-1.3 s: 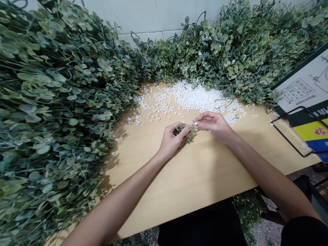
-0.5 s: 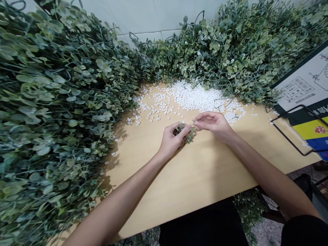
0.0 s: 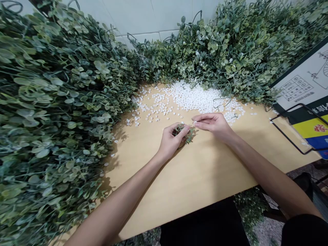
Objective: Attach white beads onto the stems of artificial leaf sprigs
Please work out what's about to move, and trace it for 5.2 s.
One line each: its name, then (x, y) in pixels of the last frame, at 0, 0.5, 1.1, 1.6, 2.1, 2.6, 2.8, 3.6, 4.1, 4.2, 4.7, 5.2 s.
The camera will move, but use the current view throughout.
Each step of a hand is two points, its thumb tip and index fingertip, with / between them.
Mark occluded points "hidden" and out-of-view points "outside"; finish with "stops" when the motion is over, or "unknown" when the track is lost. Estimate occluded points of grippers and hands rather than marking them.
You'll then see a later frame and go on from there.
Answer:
small white bead: (195, 123) (194, 125) (194, 127) (194, 128) (194, 129) (193, 130) (194, 130) (194, 132) (194, 132) (194, 132) (193, 131) (193, 128)
left hand: (191, 126)/(190, 131) (191, 127)/(190, 131) (191, 128)/(190, 132) (192, 129)/(189, 134) (194, 129)/(190, 135) (194, 130)/(190, 136) (194, 131)/(190, 137) (196, 132)/(191, 138) (196, 133)/(190, 139) (196, 132)/(190, 139) (195, 132)/(189, 138) (192, 129)/(190, 133)
right hand: (195, 126)/(195, 120) (194, 129)/(194, 122) (195, 132)/(194, 124) (195, 132)/(194, 125) (195, 133)/(194, 126) (194, 133)/(192, 127) (194, 134)/(192, 128) (195, 136)/(192, 129) (195, 136)/(192, 129) (194, 135)/(192, 129) (193, 135)/(191, 129) (192, 133)/(192, 126)

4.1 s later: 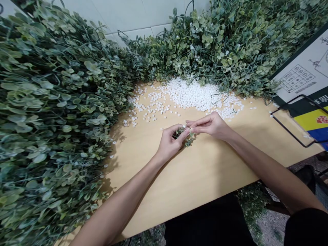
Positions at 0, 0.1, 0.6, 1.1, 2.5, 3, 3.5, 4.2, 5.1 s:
left hand: (193, 131)/(188, 137) (193, 130)/(188, 137) (192, 130)/(187, 136) (189, 127)/(188, 131) (189, 126)/(187, 130) (187, 126)/(186, 130) (188, 126)/(186, 130) (201, 156)/(197, 143) (187, 129)/(183, 126)
right hand: (192, 134)/(189, 127) (191, 133)/(189, 127) (190, 133)/(188, 127) (189, 131)/(189, 123) (191, 129)/(184, 127) (191, 129)/(182, 126) (191, 128)/(183, 127) (172, 125)/(169, 127) (191, 114)/(192, 114)

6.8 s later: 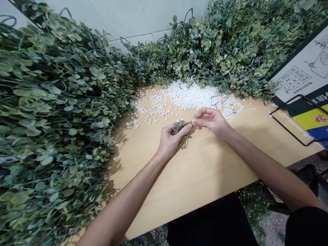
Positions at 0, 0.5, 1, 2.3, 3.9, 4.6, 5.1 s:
small white bead: (193, 120) (192, 122) (192, 123) (191, 127) hidden hidden hidden
left hand: (190, 127)/(189, 124) (188, 125)/(188, 126) (190, 126)/(190, 132) (191, 128)/(190, 136) (191, 129)/(191, 118) (191, 130)/(192, 121) (172, 118)/(170, 112)
right hand: (194, 121)/(197, 119) (193, 123)/(197, 120) (193, 123)/(197, 120) (192, 131)/(198, 127) (205, 115)/(211, 109) (164, 82)/(166, 85) (170, 113)/(169, 109)

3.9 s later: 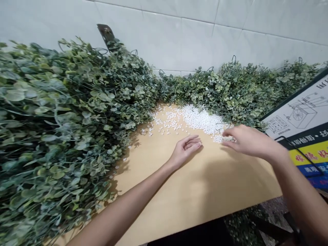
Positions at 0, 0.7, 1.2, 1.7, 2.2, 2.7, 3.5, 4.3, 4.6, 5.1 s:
green artificial leaf sprig: hidden hidden (181, 127) (191, 136) (197, 137) (195, 138) (199, 145) (199, 145) (199, 146) (198, 149)
left hand: (201, 145)/(200, 137) (201, 146)/(200, 139) (188, 133)/(185, 128) (195, 140)/(189, 132) (196, 143)/(192, 133) (195, 140)/(192, 138) (197, 142)/(196, 136) (195, 140)/(195, 137) (194, 139)/(195, 139) (194, 139)/(193, 142)
right hand: (213, 136)/(217, 132) (182, 104)/(182, 106) (189, 129)/(187, 126) (214, 127)/(211, 121) (210, 130)/(204, 124) (218, 126)/(215, 122) (207, 131)/(210, 125) (204, 135)/(205, 129) (203, 136)/(204, 130) (202, 137)/(203, 132)

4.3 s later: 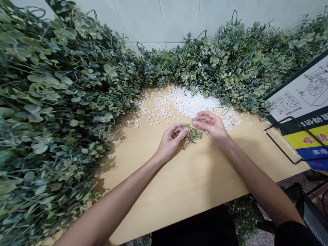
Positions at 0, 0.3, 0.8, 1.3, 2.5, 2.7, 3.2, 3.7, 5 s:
green artificial leaf sprig: (192, 135) (192, 136) (191, 139) (190, 140) (189, 141) (189, 141) (189, 142) (189, 142) (187, 135)
small white bead: (193, 122) (192, 123) (192, 126) (191, 128) (189, 129) (189, 130) (188, 130) (188, 132) (180, 125)
left hand: (187, 130)/(187, 126) (185, 129)/(187, 129) (185, 128)/(185, 132) (185, 129)/(185, 132) (187, 130)/(184, 133) (187, 130)/(184, 133) (187, 130)/(184, 134) (188, 131)/(184, 135) (195, 143)/(186, 126)
right hand: (196, 123)/(198, 116) (195, 125)/(197, 117) (193, 125)/(195, 120) (192, 129)/(198, 118) (191, 132)/(197, 120) (191, 132)/(198, 120) (190, 133)/(198, 121) (189, 134)/(198, 125) (202, 127)/(199, 120)

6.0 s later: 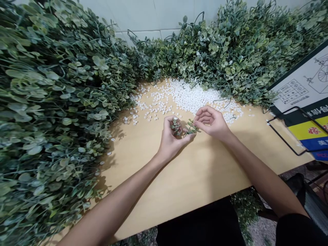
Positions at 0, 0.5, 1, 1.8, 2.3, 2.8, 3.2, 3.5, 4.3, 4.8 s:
small white bead: hidden (196, 120) (194, 119) (190, 124) (190, 124) (189, 127) (188, 127) (189, 127) hidden hidden
left hand: (195, 135)/(179, 123) (188, 127)/(182, 122) (188, 126)/(187, 125) (186, 124)/(186, 129) (187, 124)/(187, 129) (187, 125)/(185, 128) (188, 127)/(185, 129) (189, 127)/(186, 129) (195, 134)/(185, 125) (190, 129)/(184, 123)
right hand: (194, 124)/(197, 116) (196, 123)/(201, 114) (195, 120)/(199, 115) (192, 128)/(196, 119) (191, 128)/(197, 120) (189, 129)/(196, 124) (189, 130)/(196, 127) (190, 130)/(195, 129) (201, 118)/(200, 116) (202, 118)/(198, 120)

